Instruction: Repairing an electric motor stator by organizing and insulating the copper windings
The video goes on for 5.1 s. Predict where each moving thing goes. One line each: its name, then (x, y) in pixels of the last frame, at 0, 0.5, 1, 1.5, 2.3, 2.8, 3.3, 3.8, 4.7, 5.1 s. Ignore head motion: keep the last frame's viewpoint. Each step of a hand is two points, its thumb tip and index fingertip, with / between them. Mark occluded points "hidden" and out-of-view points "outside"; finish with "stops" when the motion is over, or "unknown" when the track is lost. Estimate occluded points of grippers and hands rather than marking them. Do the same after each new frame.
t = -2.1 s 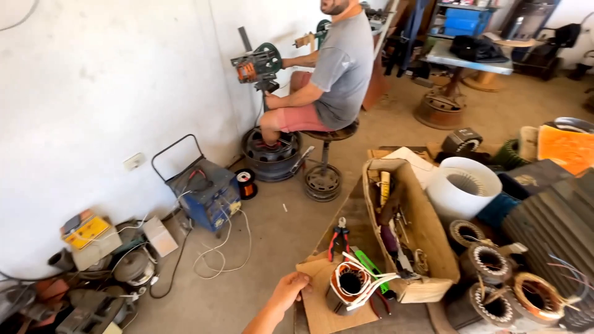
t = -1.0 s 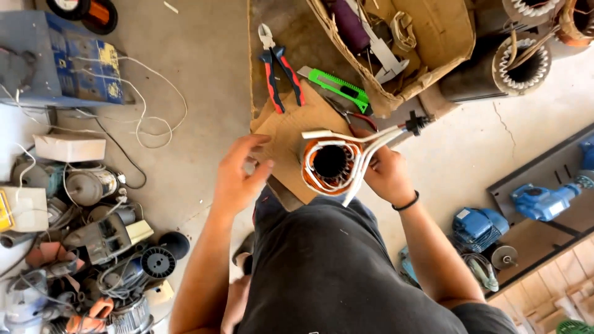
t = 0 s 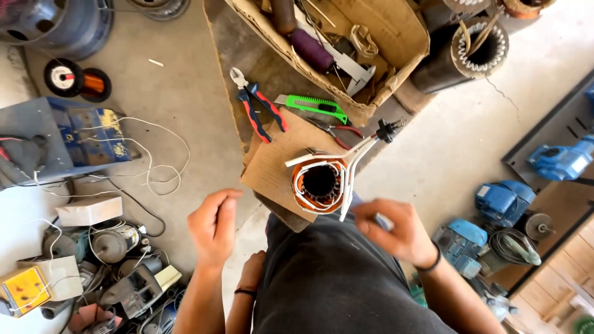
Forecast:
copper-wound stator with white leads and black connector: (319, 182) (319, 182) (319, 182) (319, 182) (331, 185) (330, 179) (327, 183) (323, 182) (316, 180) (326, 187)
left hand: (234, 197)/(244, 192) (316, 240)/(311, 242) (262, 230)/(269, 225) (281, 187)/(270, 156) (337, 159)/(311, 174) (355, 196)/(327, 188) (355, 200)/(331, 191) (354, 191)/(338, 179) (342, 175)/(343, 166) (345, 178)/(332, 154)
right hand: (356, 222)/(351, 210) (333, 239)/(343, 226) (393, 217)/(389, 224) (416, 132)/(407, 145) (345, 143)/(346, 155) (347, 157)/(339, 152) (353, 174)/(353, 169) (349, 180)/(339, 165) (349, 176)/(349, 167) (351, 176)/(353, 167)

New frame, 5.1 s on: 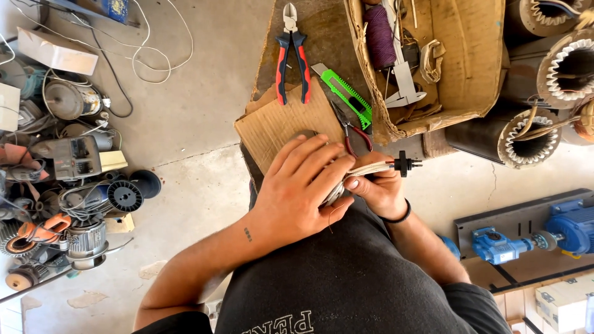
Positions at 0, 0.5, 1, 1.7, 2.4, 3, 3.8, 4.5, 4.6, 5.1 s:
copper-wound stator with white leads and black connector: (320, 178) (320, 174) (314, 176) (317, 174) (318, 168) (309, 164) (322, 161) (332, 176) (332, 176) (329, 172)
left hand: (350, 189)/(353, 161) (345, 184)/(349, 162) (325, 207)/(325, 139) (309, 151)/(313, 142) (304, 146)/(309, 139) (317, 144)/(312, 144) (326, 141)/(319, 144) (353, 157)/(348, 161) (358, 160)/(350, 161) (384, 166)/(363, 168)
right hand: (349, 182)/(355, 174) (352, 184)/(355, 170) (382, 184)/(375, 161) (369, 167)/(368, 168) (355, 157)/(355, 145) (329, 146)/(335, 149) (400, 167)/(397, 147) (402, 185)/(411, 153) stops

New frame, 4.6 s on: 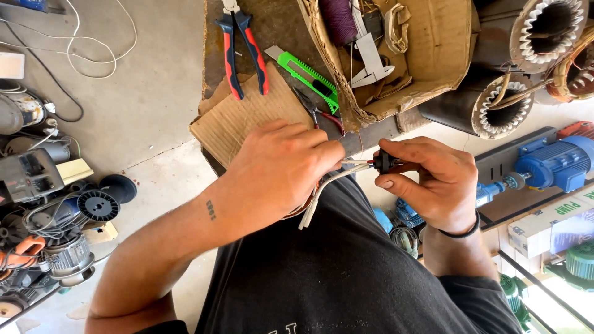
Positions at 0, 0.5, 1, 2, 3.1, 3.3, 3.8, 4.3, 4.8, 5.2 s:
copper-wound stator with white leads and black connector: (302, 190) (298, 188) (282, 180) (286, 172) (284, 170) (284, 165) (273, 181) (274, 170) (268, 179) (282, 183)
left hand: (329, 162)/(320, 166) (357, 167)/(334, 171) (289, 160)/(288, 144) (338, 169)/(329, 174) (339, 181)/(317, 176) (334, 180)/(317, 183) (338, 176)/(325, 179) (337, 179)/(316, 181) (339, 173)/(327, 174) (246, 175)/(235, 159)
right hand: (378, 183)/(386, 147) (375, 185)/(387, 150) (373, 176)/(388, 141) (372, 174)/(383, 139) (378, 172)/(380, 135) (376, 169)/(379, 134) (371, 170)/(373, 135) (373, 167)/(374, 131) (366, 170)/(372, 138) (367, 164)/(373, 130)

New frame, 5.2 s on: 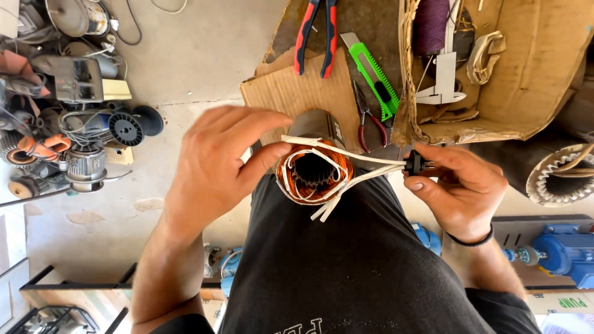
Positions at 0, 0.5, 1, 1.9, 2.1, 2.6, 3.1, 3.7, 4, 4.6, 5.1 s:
copper-wound stator with white leads and black connector: (313, 167) (312, 168) (314, 170) (331, 173) (333, 174) (329, 168) (330, 164) (330, 163) (319, 161) (323, 162) (330, 166)
left hand: (291, 143)/(286, 124) (307, 135)/(302, 136) (324, 139)/(314, 144) (352, 187)/(359, 157) (349, 188)/(360, 155) (352, 184)/(368, 145) (358, 191)/(361, 160) (357, 193)/(363, 160) (360, 198)/(361, 158) (353, 198)/(361, 166) (359, 199)/(367, 157)
right hand: (405, 179)/(424, 147) (405, 184)/(423, 150) (404, 183)/(423, 150) (409, 180)/(429, 145) (403, 197)/(433, 156) (357, 182)/(357, 149) (362, 180)/(361, 167) (388, 179)/(386, 173) (362, 189)/(360, 173) (406, 178)/(404, 172) (382, 185)/(375, 173)

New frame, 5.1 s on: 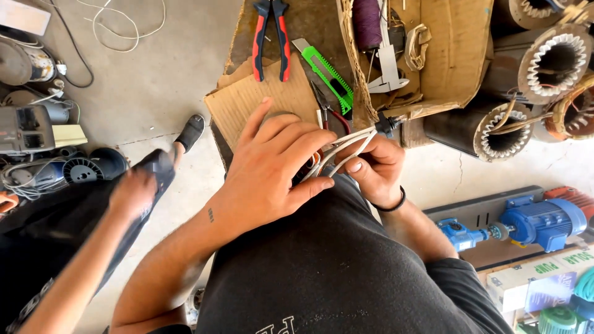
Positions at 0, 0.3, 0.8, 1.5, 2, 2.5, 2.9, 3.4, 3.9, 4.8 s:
copper-wound stator with white leads and black connector: (302, 156) (299, 163) (286, 157) (285, 156) (288, 150) (285, 149) (287, 149) (285, 151) stops
left hand: (333, 181)/(333, 139) (329, 181)/(330, 138) (311, 203)/(310, 203) (294, 207)/(298, 212) (312, 205)/(307, 200) (315, 199)/(309, 194) (314, 195)/(308, 192) (308, 198)/(303, 199) (301, 196)/(298, 196) (302, 199)/(298, 197)
right hand: (352, 165)/(344, 159) (352, 164)/(344, 158) (346, 164)/(337, 160) (339, 165)/(330, 164) (333, 165)/(330, 161) (330, 167)/(327, 165) (315, 194)/(311, 190) (320, 183)/(318, 191) (320, 184)/(318, 184) (320, 183)/(314, 180)

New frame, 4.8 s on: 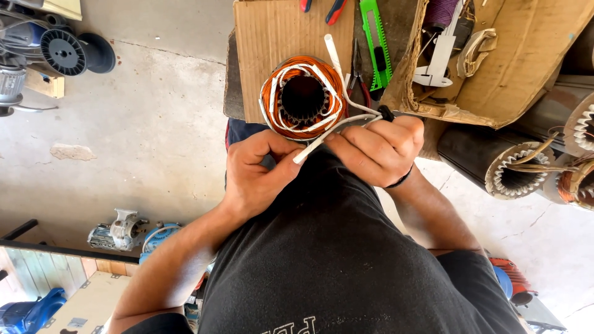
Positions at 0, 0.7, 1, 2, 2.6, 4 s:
short white insulating sleeve: (346, 82) (346, 82) (346, 82) hidden hidden (274, 153)
left hand: (304, 152)/(300, 149) (301, 152)/(300, 146) (303, 155)/(302, 143) (305, 141)/(302, 141) (301, 153)/(302, 146) (274, 149)/(284, 146)
right hand: (336, 139)/(329, 136) (352, 121)/(364, 106) (345, 133)/(357, 105) (394, 170)/(405, 145) (340, 98)/(355, 113) (367, 126)/(398, 98)

